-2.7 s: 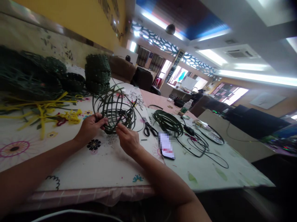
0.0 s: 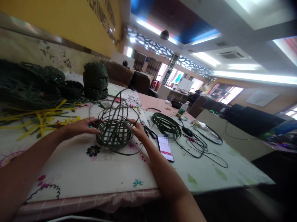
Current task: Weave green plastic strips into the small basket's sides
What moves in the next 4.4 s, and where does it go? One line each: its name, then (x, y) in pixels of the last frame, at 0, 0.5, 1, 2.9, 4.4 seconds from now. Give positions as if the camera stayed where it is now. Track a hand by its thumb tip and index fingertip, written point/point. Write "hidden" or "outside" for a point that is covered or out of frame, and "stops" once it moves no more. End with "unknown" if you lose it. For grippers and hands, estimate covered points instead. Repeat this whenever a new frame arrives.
right hand: (125, 125)/(124, 119) (127, 125)/(124, 120) (127, 124)/(123, 120) (129, 133)/(124, 123) (129, 134)/(124, 130)

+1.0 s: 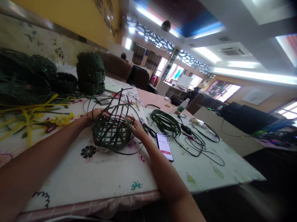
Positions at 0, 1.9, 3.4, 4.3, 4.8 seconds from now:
right hand: (125, 123)/(120, 118) (127, 132)/(121, 121) (127, 134)/(122, 129) (127, 133)/(121, 126) (125, 130)/(121, 125)

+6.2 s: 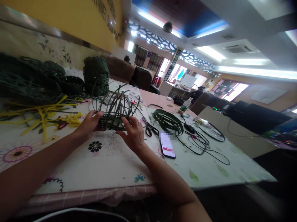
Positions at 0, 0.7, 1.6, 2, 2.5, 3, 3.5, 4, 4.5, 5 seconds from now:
left hand: (105, 111)/(102, 114) (106, 112)/(104, 116) (112, 121)/(109, 119) (113, 123)/(111, 122) (116, 124)/(113, 125) (116, 123)/(113, 127) stops
right hand: (117, 130)/(120, 118) (116, 128)/(121, 119) (116, 130)/(122, 123) (117, 130)/(121, 124) (123, 125)/(122, 124) (123, 126)/(120, 127) (124, 128)/(119, 124) (123, 126)/(126, 126) (119, 129)/(118, 129) (119, 127)/(126, 130)

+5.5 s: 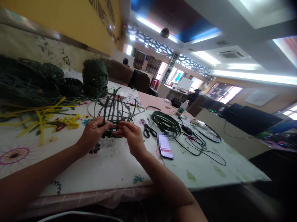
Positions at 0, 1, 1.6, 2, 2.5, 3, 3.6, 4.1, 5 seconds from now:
left hand: (112, 123)/(110, 128) (112, 121)/(109, 126) (112, 122)/(107, 126) (107, 115)/(103, 119) (111, 122)/(108, 116) (110, 124)/(107, 118) (114, 126)/(114, 123) (115, 127)/(112, 130) (117, 131)/(115, 133)
right hand: (120, 125)/(119, 124) (115, 128)/(115, 130) (120, 126)/(116, 128) (111, 135)/(110, 129) (115, 131)/(113, 125) (125, 128)/(124, 123) (125, 124)/(125, 126) (125, 126)/(125, 125) (128, 124)/(129, 113)

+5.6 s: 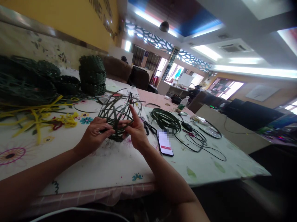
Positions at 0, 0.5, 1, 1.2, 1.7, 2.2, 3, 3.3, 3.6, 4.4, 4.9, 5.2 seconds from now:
small green woven basket: (116, 125) (116, 124) (116, 123) (114, 121) (115, 123) (112, 119) (112, 118) (113, 117) (114, 118) (112, 118) stops
left hand: (114, 130)/(113, 132) (114, 128)/(113, 131) (111, 124)/(110, 127) (107, 120)/(107, 124) (113, 127)/(112, 128) (105, 118)/(102, 120) (112, 126)/(107, 118) (106, 121)/(104, 115) (109, 123)/(113, 120) (109, 123)/(109, 124) (112, 126)/(113, 125) (111, 126)/(111, 123)
right hand: (121, 125)/(128, 105) (122, 124)/(128, 104) (125, 121)/(132, 110) (125, 120)/(133, 118) (124, 123)/(122, 113) (108, 134)/(110, 123) (112, 131)/(109, 123) (125, 124)/(124, 118) (126, 121)/(124, 120) (114, 130)/(113, 123) stops

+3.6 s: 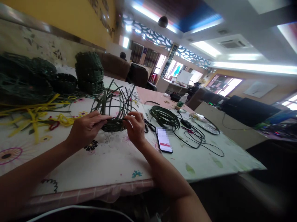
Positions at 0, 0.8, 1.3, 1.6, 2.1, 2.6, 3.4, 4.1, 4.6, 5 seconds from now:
left hand: (107, 121)/(112, 118) (108, 122)/(108, 122) (111, 125)/(112, 123) (110, 124)/(110, 122) (110, 124)/(109, 123) (111, 123)/(109, 122) (112, 125)/(111, 126) (102, 114)/(112, 123) (107, 116)/(114, 120) (114, 127)/(113, 127)
right hand: (124, 119)/(122, 118) (112, 128)/(112, 121) (112, 128)/(110, 122) (111, 128)/(109, 121) (114, 130)/(113, 121) (121, 123)/(116, 122) (122, 123)/(117, 120) stops

